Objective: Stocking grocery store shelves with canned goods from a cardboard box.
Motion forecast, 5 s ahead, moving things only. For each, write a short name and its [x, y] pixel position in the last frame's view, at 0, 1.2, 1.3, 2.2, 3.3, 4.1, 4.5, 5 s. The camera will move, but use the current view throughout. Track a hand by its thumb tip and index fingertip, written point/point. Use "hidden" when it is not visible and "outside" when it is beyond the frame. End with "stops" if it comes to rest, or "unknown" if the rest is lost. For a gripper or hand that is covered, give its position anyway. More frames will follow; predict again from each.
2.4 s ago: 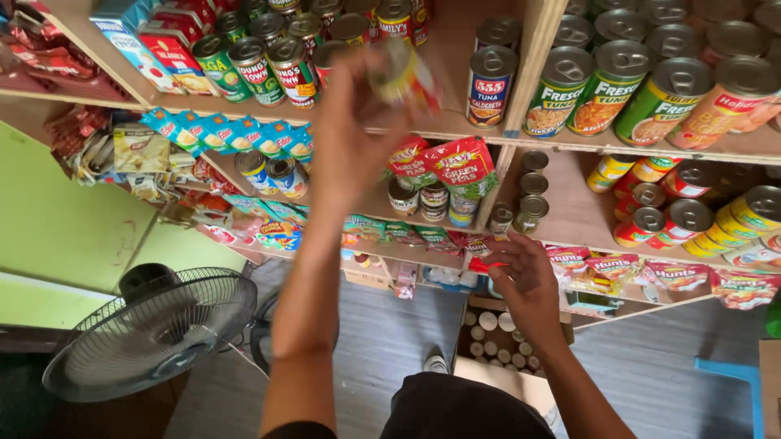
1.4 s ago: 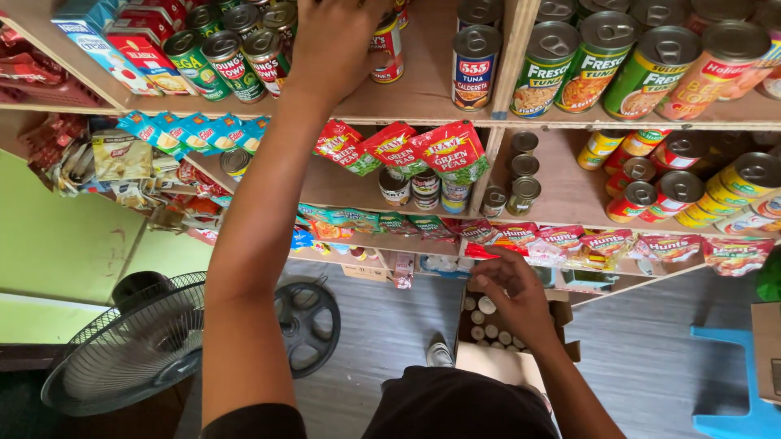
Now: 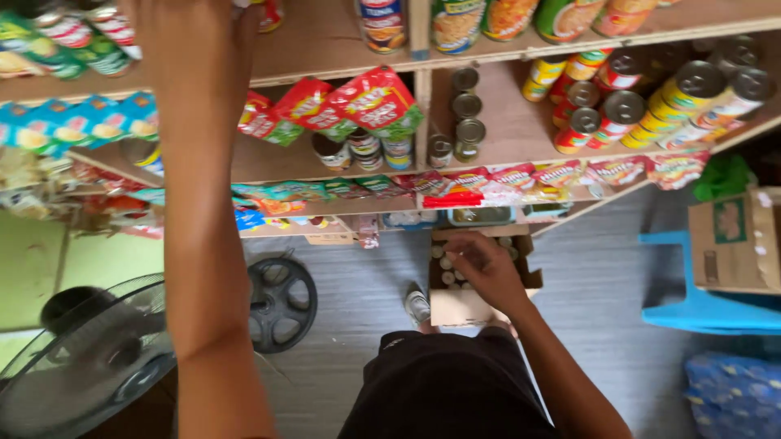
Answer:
short red and white can: hidden [509, 218] [509, 218] [520, 262] [307, 145] [296, 202] stops
right hand: [453, 257]/[453, 240] [533, 283]/[544, 261] [539, 284]/[547, 260] [545, 255]/[537, 242] [429, 262]/[425, 253] [441, 251]/[441, 242] [498, 278]/[501, 271] [515, 284]/[523, 276]

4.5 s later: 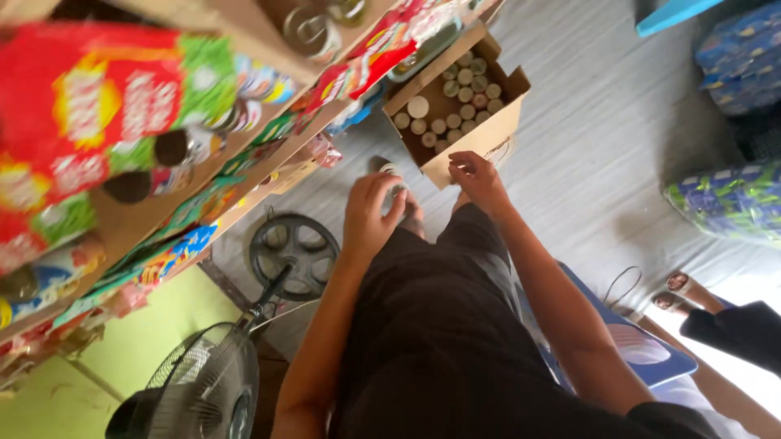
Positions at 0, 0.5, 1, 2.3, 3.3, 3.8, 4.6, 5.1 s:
short red and white can: [419, 107] [419, 107] [411, 104] [302, 267] hidden hidden hidden hidden
left hand: [402, 192]/[395, 177] [451, 125]/[434, 108] [437, 95]/[423, 64] [303, 342]/[243, 323] [157, 255]/[123, 242] [159, 304]/[129, 294] [41, 329]/[15, 318] [153, 316]/[133, 305]
right hand: [450, 169]/[450, 157] [478, 146]/[480, 131] [506, 147]/[508, 131] [359, 293]/[346, 277] [337, 308]/[328, 282] [332, 301]/[324, 278] [348, 292]/[340, 270] [391, 278]/[383, 261]

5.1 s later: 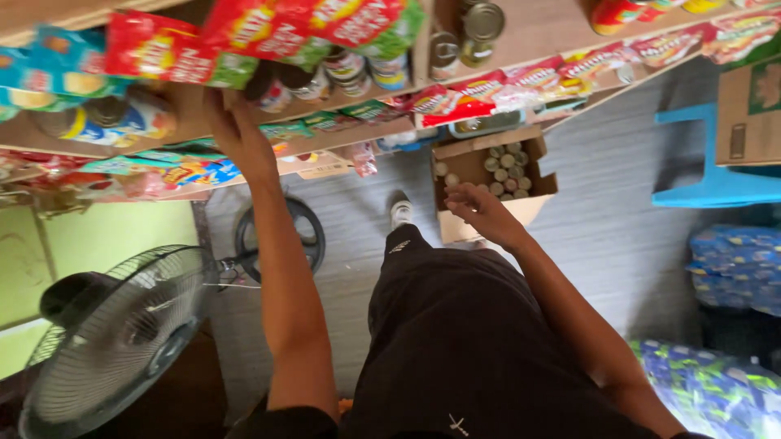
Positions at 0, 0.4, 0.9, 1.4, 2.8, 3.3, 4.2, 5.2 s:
orange Holiday beef loaf can: [441, 169] [441, 169] [441, 169] [443, 147] [530, 213] [636, 103] outside outside
orange Holiday beef loaf can: [451, 180] [451, 180] [451, 180] [452, 160] [515, 246] [443, 176] [430, 169] [436, 173]
left hand: [236, 100]/[218, 82] [430, 192]/[421, 180] [490, 187]/[486, 171] [475, 164]/[467, 139] [524, 254]/[536, 217] [428, 151]/[459, 122] [415, 150]/[431, 118] [428, 152]/[441, 121]
right hand: [451, 209]/[445, 196] [514, 214]/[512, 203] [524, 203]/[527, 186] [513, 201]/[517, 173] [540, 224]/[521, 199] [610, 147]/[669, 62] outside outside

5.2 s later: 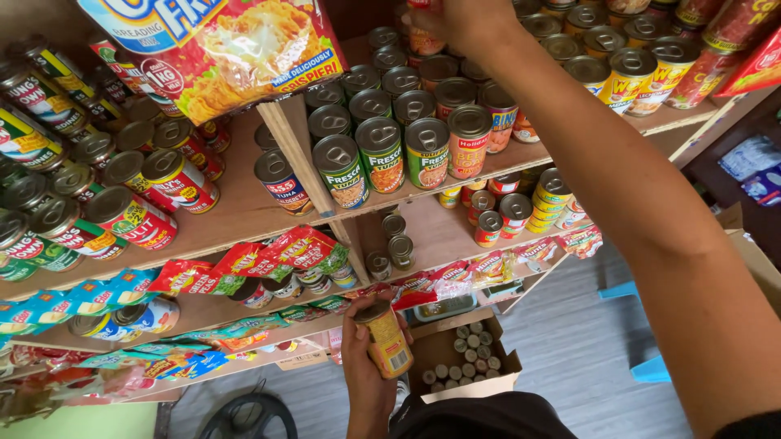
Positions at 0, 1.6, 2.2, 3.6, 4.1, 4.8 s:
orange Holiday beef loaf can: [384, 339] [378, 323] [426, 314] [429, 39] stops
left hand: [362, 324]/[372, 299] [355, 315]/[368, 283] [397, 290]/[413, 266] [373, 294]/[382, 264] stops
right hand: [405, 20]/[417, 1] [444, 87]/[451, 74] [440, 320]/[426, 272] [424, 42]/[438, 7] [427, 40]/[441, 6] [434, 46]/[448, 20]

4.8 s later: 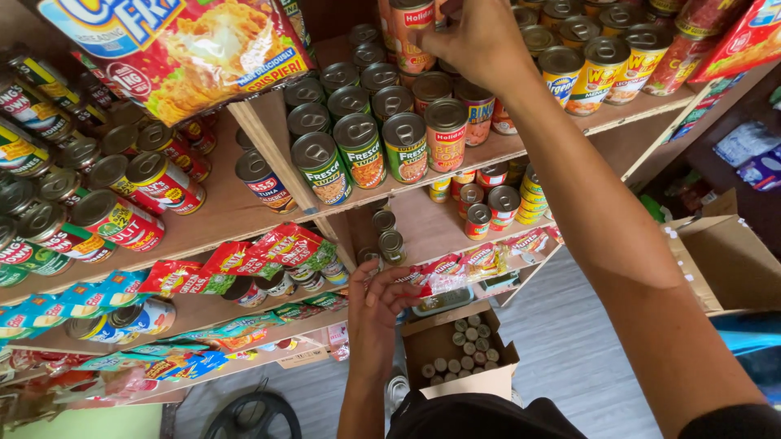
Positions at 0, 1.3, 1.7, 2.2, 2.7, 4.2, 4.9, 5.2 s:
small yellow can: hidden hidden hidden hidden [533, 290] [497, 209] [496, 195] [496, 195]
small yellow can: hidden hidden hidden hidden [513, 322] [502, 281] [479, 235] [478, 227]
left hand: [372, 287]/[378, 262] [487, 359]/[480, 350] [478, 303]/[487, 286] [473, 305]/[478, 291] [496, 346]/[490, 317] [466, 222]/[474, 197] [476, 245]/[459, 227] [477, 240]/[457, 223]
right hand: [417, 36]/[430, 9] [498, 356]/[502, 345] [498, 338]/[502, 330] [493, 338]/[497, 336] [510, 336]/[514, 322] [487, 299]/[497, 270] [471, 263]/[484, 233] [476, 275]/[481, 247]

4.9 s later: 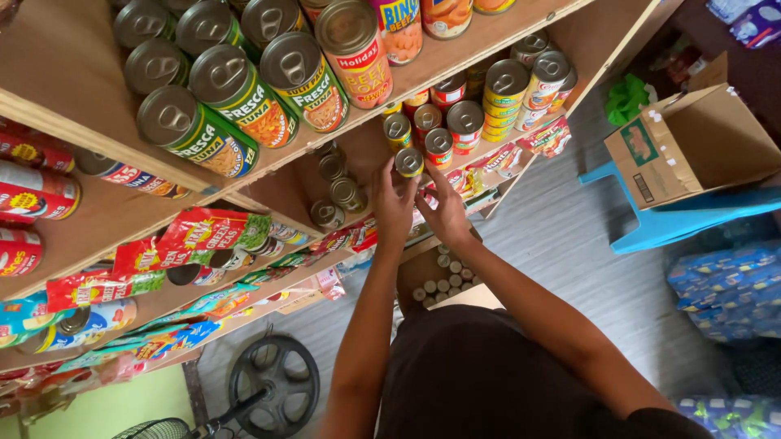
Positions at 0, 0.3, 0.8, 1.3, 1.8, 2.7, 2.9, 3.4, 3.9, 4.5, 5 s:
small yellow can: [409, 165] [408, 154] [410, 137] [410, 137] [410, 137] [407, 142] [405, 137] [402, 130] stops
small yellow can: hidden hidden hidden hidden [357, 108] [442, 191] [446, 191] [414, 169] [408, 162] [388, 165] [409, 153]
left hand: [417, 174]/[395, 154] [419, 167]/[393, 149] [393, 115]/[362, 96] [381, 61]/[367, 45] [366, 116]/[354, 98] [430, 157]/[373, 115] [422, 153]/[375, 110] [407, 184]/[387, 150] [420, 174]/[396, 140] [404, 174]/[370, 149] [420, 172]/[395, 135]
right hand: [415, 196]/[426, 158] [420, 210]/[422, 177] [425, 208]/[426, 187] [427, 201]/[427, 181] [421, 202]/[426, 178] [429, 209]/[447, 177] [432, 211]/[447, 180] [410, 191]/[423, 154] [413, 188]/[423, 148] [411, 181]/[430, 161] [415, 183]/[429, 158]

